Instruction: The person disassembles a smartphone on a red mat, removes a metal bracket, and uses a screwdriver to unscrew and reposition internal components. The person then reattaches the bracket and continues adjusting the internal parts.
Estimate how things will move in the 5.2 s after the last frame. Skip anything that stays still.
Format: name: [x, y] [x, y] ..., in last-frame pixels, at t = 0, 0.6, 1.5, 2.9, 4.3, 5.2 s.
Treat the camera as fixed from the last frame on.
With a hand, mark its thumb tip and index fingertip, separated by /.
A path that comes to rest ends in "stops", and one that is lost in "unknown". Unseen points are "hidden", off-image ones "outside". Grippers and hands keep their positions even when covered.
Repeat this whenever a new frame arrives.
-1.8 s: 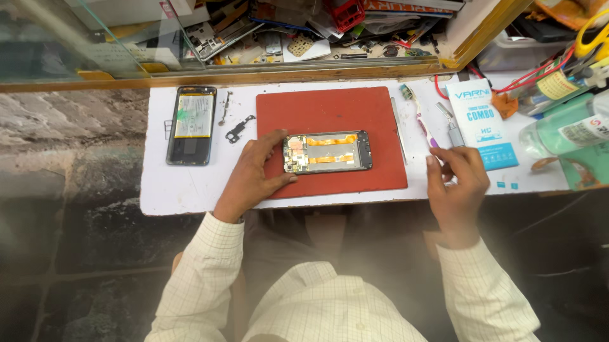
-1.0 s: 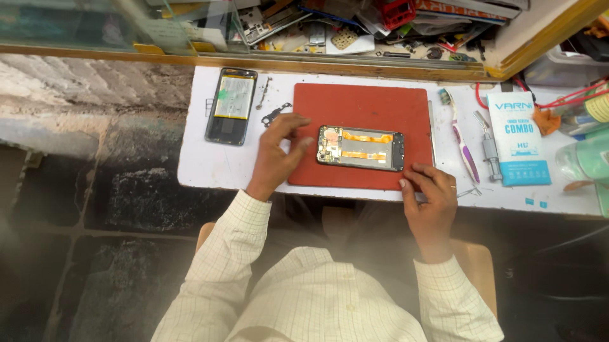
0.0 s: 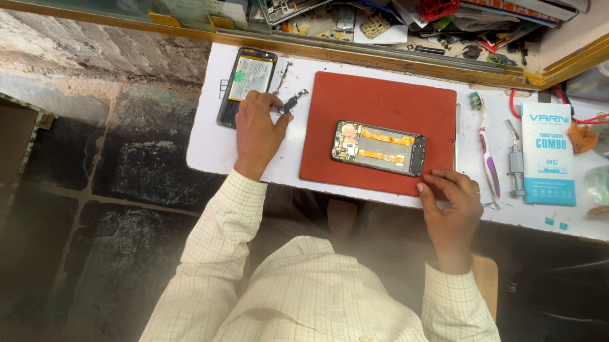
small black bracket: [293, 101] [337, 133] [336, 141] [342, 137] [338, 142] [342, 130]
left hand: [288, 118]/[278, 108] [335, 149]/[327, 152] [324, 152]/[325, 141] [334, 163]/[338, 151] [342, 123]/[344, 128] [342, 148]/[347, 108]
right hand: [421, 185]/[428, 176] [354, 175]/[368, 145] [335, 169]/[345, 106] [377, 163]/[376, 145] [385, 176]/[409, 130] [386, 172]/[406, 126]

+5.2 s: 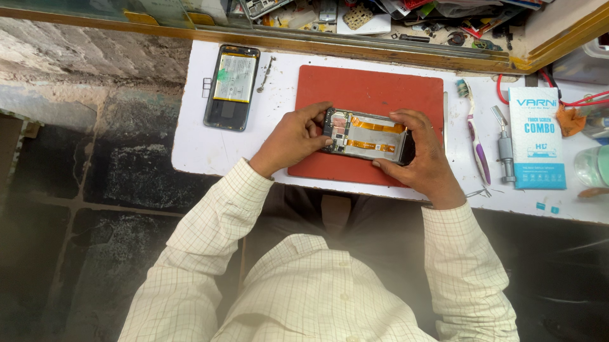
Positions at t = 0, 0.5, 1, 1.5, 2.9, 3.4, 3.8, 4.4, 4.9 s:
opened smartphone chassis with orange flex cables: [366, 136] [366, 131] [361, 117] [372, 114] [384, 135] [382, 138] [377, 120] [379, 115] [381, 113]
small black bracket: [328, 124] [327, 123] [366, 74] [384, 78] [390, 115] [389, 117] [391, 85] [398, 92] [424, 75]
left hand: [329, 143]/[332, 103] [327, 142]/[329, 93] [344, 76]/[352, 65] [365, 79]/[370, 75] [380, 121]/[377, 107] [395, 121]/[389, 111] [378, 99]/[375, 64] [373, 97]/[368, 72] [399, 84]/[394, 68]
right hand: [374, 165]/[391, 118] [360, 136]/[370, 100] [386, 74]/[385, 65] [404, 77]/[404, 67] [419, 119]/[418, 107] [414, 121]/[414, 109] [417, 94]/[424, 80] [408, 102]/[415, 93] [443, 92]/[447, 83]

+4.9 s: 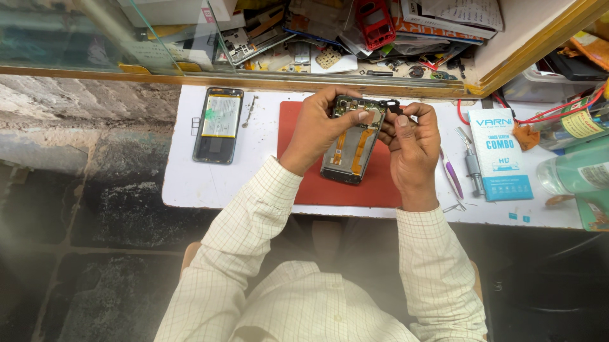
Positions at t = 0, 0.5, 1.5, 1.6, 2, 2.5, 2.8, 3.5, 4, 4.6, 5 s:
opened smartphone chassis with orange flex cables: [352, 140] [351, 141] [348, 139] [349, 139] [348, 141] [348, 142] [347, 143] [348, 151] [349, 163] [352, 164] [353, 166]
small black bracket: [384, 105] [378, 104] [363, 105] [360, 106] [355, 108] [356, 108] [355, 110] [356, 121] [357, 140] [358, 143] [361, 145]
left hand: [364, 114]/[360, 100] [363, 108]/[358, 102] [321, 93]/[348, 99] [323, 94]/[349, 99] [326, 100]/[350, 100] [338, 109]/[352, 101] [338, 110]/[350, 104] [337, 123]/[348, 118] [356, 143]/[357, 136] [356, 146]/[356, 136] [360, 148]/[359, 139]
right hand: [402, 118]/[406, 110] [398, 118]/[400, 111] [389, 116]/[394, 107] [382, 116]/[385, 108] [377, 113]/[380, 105] [374, 113]/[378, 105] [374, 113]/[378, 105] [377, 125]/[384, 114] [373, 147]/[381, 136] [383, 148]/[385, 133] [381, 147]/[381, 141]

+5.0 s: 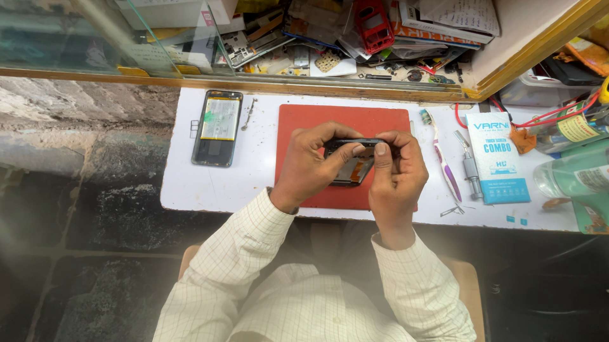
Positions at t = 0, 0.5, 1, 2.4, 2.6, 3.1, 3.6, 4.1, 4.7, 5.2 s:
opened smartphone chassis with orange flex cables: [353, 164] [344, 154] [340, 146] [356, 167] stops
small black bracket: [360, 143] [346, 128] [315, 129] [317, 163] stops
left hand: [360, 147]/[358, 138] [333, 138]/[341, 124] [310, 142]/[316, 134] [316, 184]/[317, 174] [313, 184]/[317, 175] [313, 186]/[320, 174] [313, 186]/[321, 174] [312, 173]/[316, 164] [309, 161]/[310, 159] [315, 155]/[315, 145]
right hand: [380, 145]/[380, 139] [371, 123]/[368, 117] [328, 160]/[337, 123] [341, 189]/[331, 177] [342, 191]/[325, 182] [342, 198]/[325, 184] [343, 198]/[329, 179] [335, 197]/[324, 177] stops

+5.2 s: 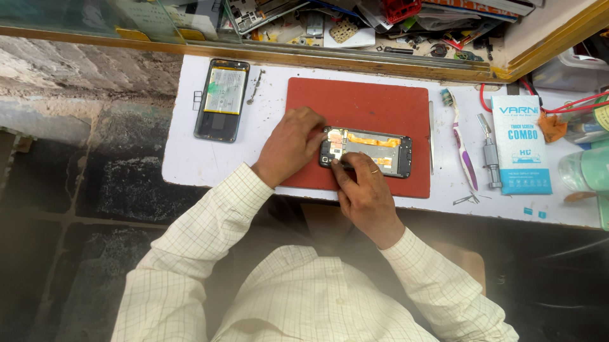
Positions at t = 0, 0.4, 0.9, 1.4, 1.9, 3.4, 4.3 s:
small black bracket: [325, 146] [325, 134] [326, 145] [327, 144] [292, 129] [308, 105] [308, 105]
left hand: [322, 136]/[322, 125] [331, 140]/[323, 128] [338, 137]/[327, 123] [334, 138]/[327, 125] [296, 108]/[295, 105] [252, 120]/[245, 112] [261, 121]/[255, 122]
right hand: [343, 183]/[334, 159] [342, 185]/[334, 160] [343, 184]/[335, 160] [346, 183]/[336, 158] [347, 182]/[338, 157] [352, 180]/[347, 161] [503, 173]/[511, 152]

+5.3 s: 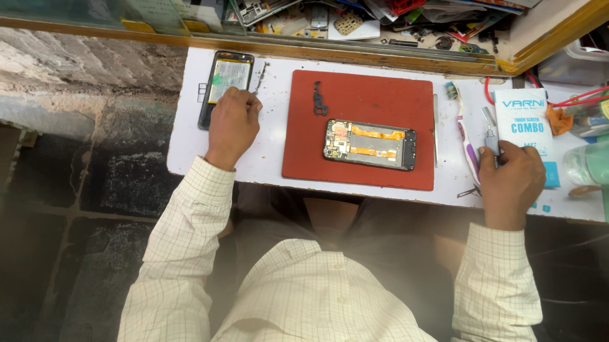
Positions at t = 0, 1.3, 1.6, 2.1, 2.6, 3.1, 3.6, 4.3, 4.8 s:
gray precision screwdriver: [493, 143] [275, 125] [316, 134] [362, 135] [363, 135] [394, 142] [394, 141] [396, 128] [394, 128]
left hand: [258, 106]/[254, 109] [238, 114]/[238, 107] [261, 112]/[264, 108] [326, 100]/[338, 102] [335, 106]/[342, 108] [348, 119]/[349, 119] [350, 124]/[350, 122] [351, 128]/[348, 127] [350, 128]/[347, 128]
right hand: [486, 154]/[500, 150] [275, 134]/[281, 120] [318, 138]/[318, 123] [374, 139]/[364, 130] [374, 142]/[366, 134] [392, 149]/[398, 132] [392, 148]/[397, 131] [398, 128]/[410, 109] [400, 130]/[414, 113]

